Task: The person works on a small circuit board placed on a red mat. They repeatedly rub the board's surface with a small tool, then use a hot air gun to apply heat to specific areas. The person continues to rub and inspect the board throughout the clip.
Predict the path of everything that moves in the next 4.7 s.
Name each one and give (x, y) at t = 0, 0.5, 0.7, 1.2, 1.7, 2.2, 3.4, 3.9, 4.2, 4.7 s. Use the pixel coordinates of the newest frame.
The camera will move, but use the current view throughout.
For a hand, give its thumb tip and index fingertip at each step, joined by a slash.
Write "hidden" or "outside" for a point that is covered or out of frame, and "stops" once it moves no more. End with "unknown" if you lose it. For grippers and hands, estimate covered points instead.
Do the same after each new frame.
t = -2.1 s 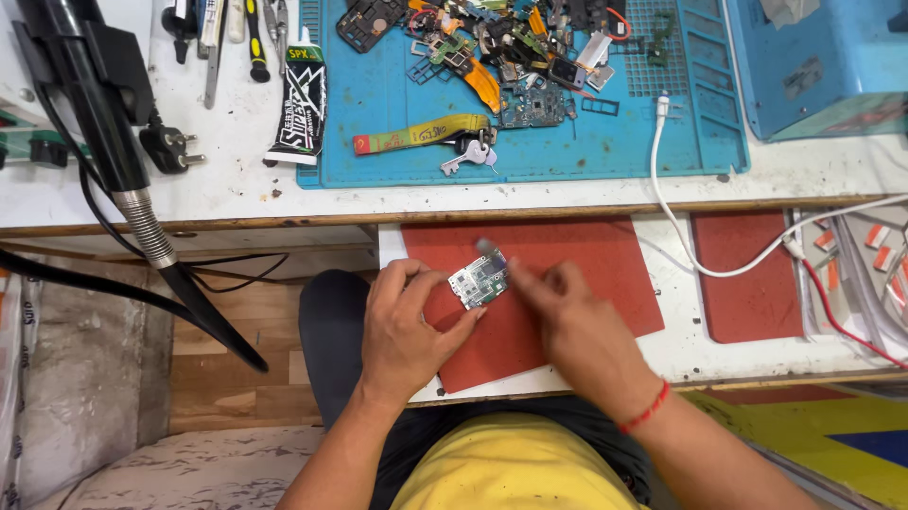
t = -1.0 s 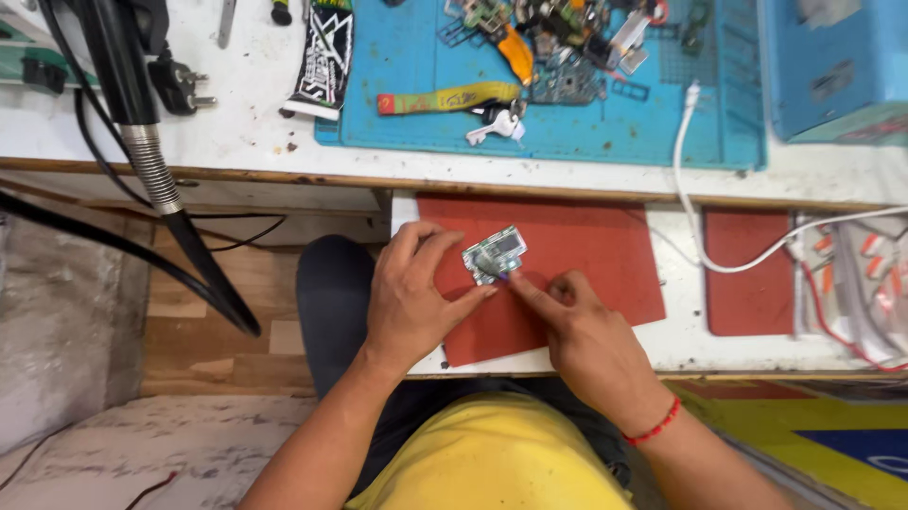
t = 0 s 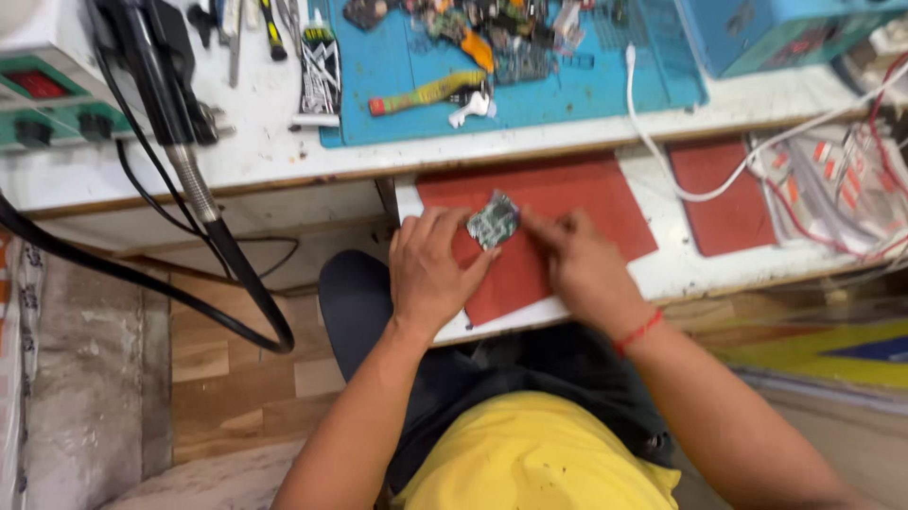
small green circuit board: (492, 222) (496, 225) (497, 225) (497, 225) (497, 211) (502, 208) (501, 211) (505, 213) (501, 206) (495, 210)
right hand: (552, 247)/(524, 211) (554, 246)/(528, 208) (560, 251)/(534, 214) (563, 255)/(528, 211) (542, 253)/(505, 218) (560, 248)/(522, 215) (571, 230)/(534, 197) (573, 250)/(525, 215) (571, 256)/(528, 212) (552, 248)/(516, 208)

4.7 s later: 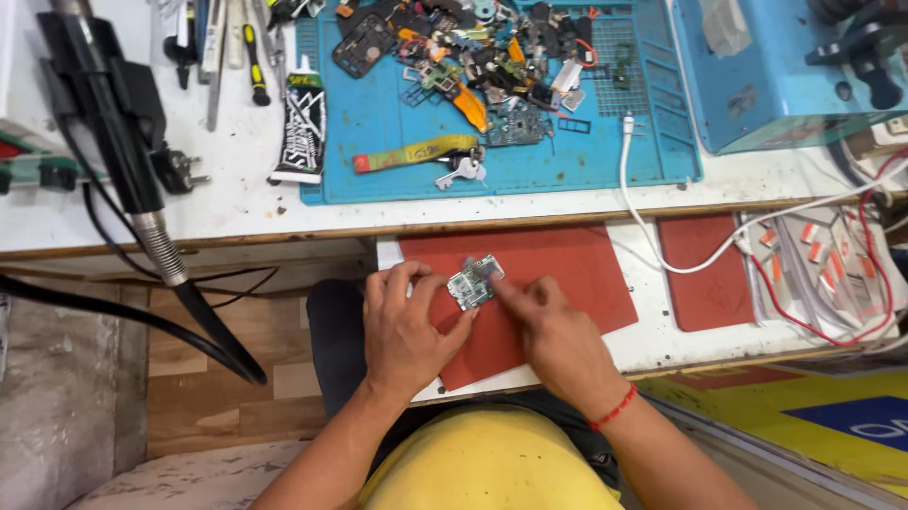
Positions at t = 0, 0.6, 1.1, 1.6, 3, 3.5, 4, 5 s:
purple toothbrush: (488, 278) (487, 291) (483, 277) (478, 293) (490, 285) (492, 295) (496, 270) (482, 302)
right hand: (532, 321)/(498, 278) (547, 332)/(501, 292) (535, 324)/(495, 282) (538, 336)/(488, 293) (545, 335)/(507, 298) (534, 320)/(499, 284) (540, 321)/(503, 279) (536, 335)/(493, 291)

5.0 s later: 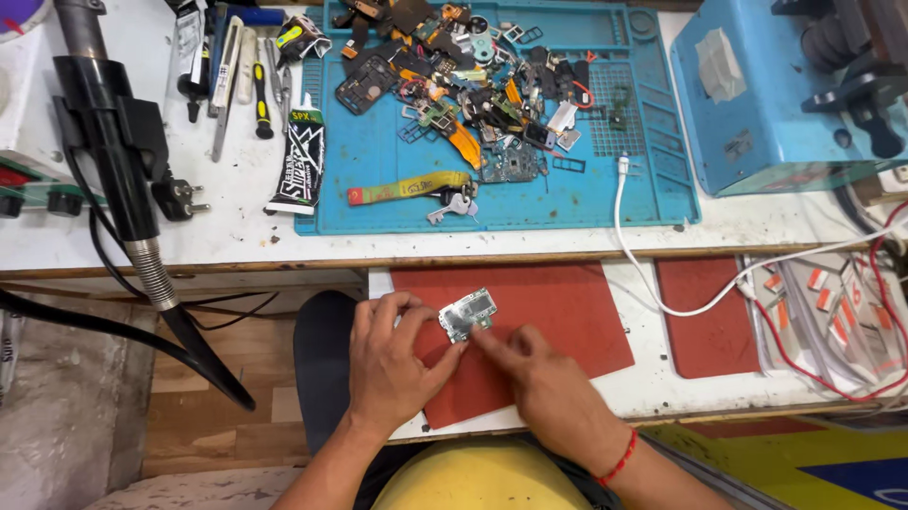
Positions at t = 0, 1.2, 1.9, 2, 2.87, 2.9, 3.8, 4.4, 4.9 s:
purple toothbrush: (468, 329) (472, 325) (465, 325) (475, 319) (483, 326) (491, 312) (486, 317) (474, 334) (479, 316)
right hand: (523, 366)/(480, 319) (526, 360)/(487, 315) (517, 358)/(478, 317) (527, 370)/(482, 324) (527, 362)/(497, 316) (527, 358)/(498, 312) (520, 351)/(492, 307) (526, 378)/(482, 327) (534, 352)/(497, 310)

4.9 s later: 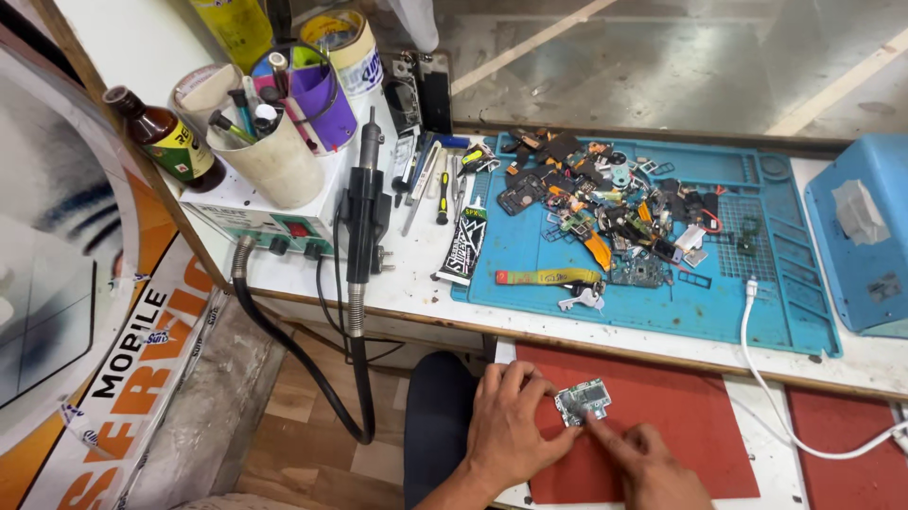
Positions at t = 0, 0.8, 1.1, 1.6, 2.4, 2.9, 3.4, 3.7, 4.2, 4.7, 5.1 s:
purple toothbrush: (582, 414) (603, 401) (589, 419) (602, 413) (596, 426) (610, 408) (602, 410) (591, 413) (602, 405) (568, 402) (569, 414)
right hand: (635, 465)/(601, 411) (642, 470)/(606, 415) (638, 469)/(604, 416) (648, 479)/(612, 419) (643, 472)/(610, 415) (641, 470)/(617, 413) (635, 474)/(606, 417) (634, 466)/(605, 411) (636, 462)/(607, 409) (624, 471)/(584, 412) (622, 468)/(585, 413)

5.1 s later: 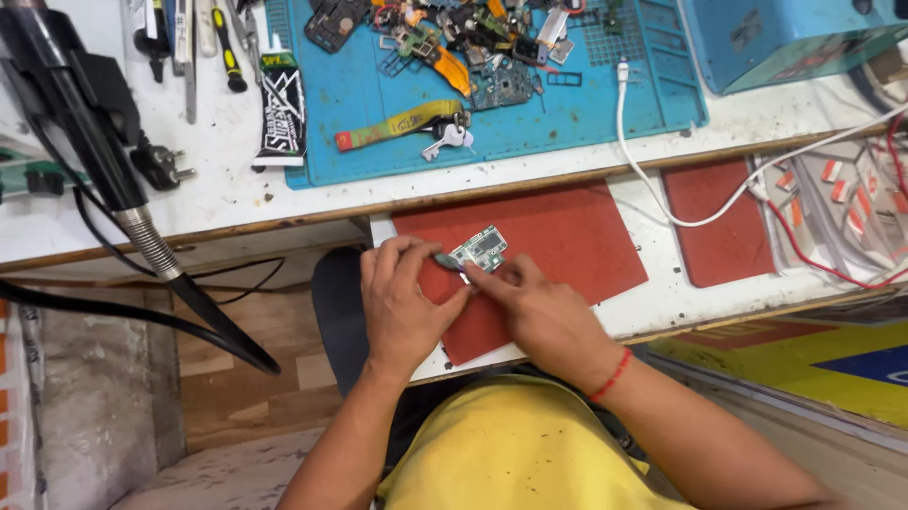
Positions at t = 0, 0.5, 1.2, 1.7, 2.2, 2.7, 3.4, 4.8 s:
purple toothbrush: (460, 266) (477, 269) (472, 270) (476, 261) (478, 259) (482, 259) (484, 258) (494, 265)
right hand: (521, 299)/(475, 260) (533, 299)/(492, 259) (533, 300)/(483, 260) (526, 292)/(487, 254) (525, 298)/(489, 260) (530, 294)/(492, 254) (528, 290)/(492, 250) (546, 303)/(507, 258)

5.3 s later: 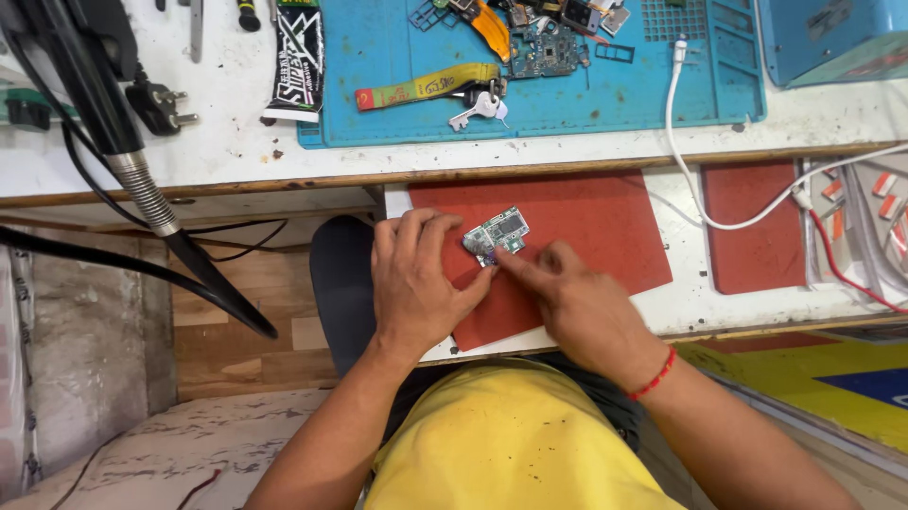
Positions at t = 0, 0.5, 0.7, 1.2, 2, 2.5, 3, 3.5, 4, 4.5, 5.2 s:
purple toothbrush: (492, 251) (499, 260) (467, 239) (525, 230) (494, 329) (462, 250) (462, 259) (459, 244) (465, 241) (474, 241) (468, 263)
left hand: (485, 272)/(457, 224) (487, 272)/(453, 214) (482, 273)/(453, 217) (488, 270)/(466, 234) (461, 351)/(475, 318) (448, 283)/(465, 260) (446, 294)/(459, 267) (446, 288)/(460, 261) (446, 287)/(463, 258) (452, 289)/(468, 258) (442, 296)/(453, 266)
right hand: (547, 287)/(504, 244) (557, 300)/(506, 251) (534, 286)/(488, 242) (554, 267)/(538, 223) (535, 329)/(518, 301) (507, 257)/(519, 201) (530, 250)/(513, 210) (529, 245)/(512, 214) (532, 242)/(513, 212) (539, 238)/(514, 209) (514, 258)/(517, 207)

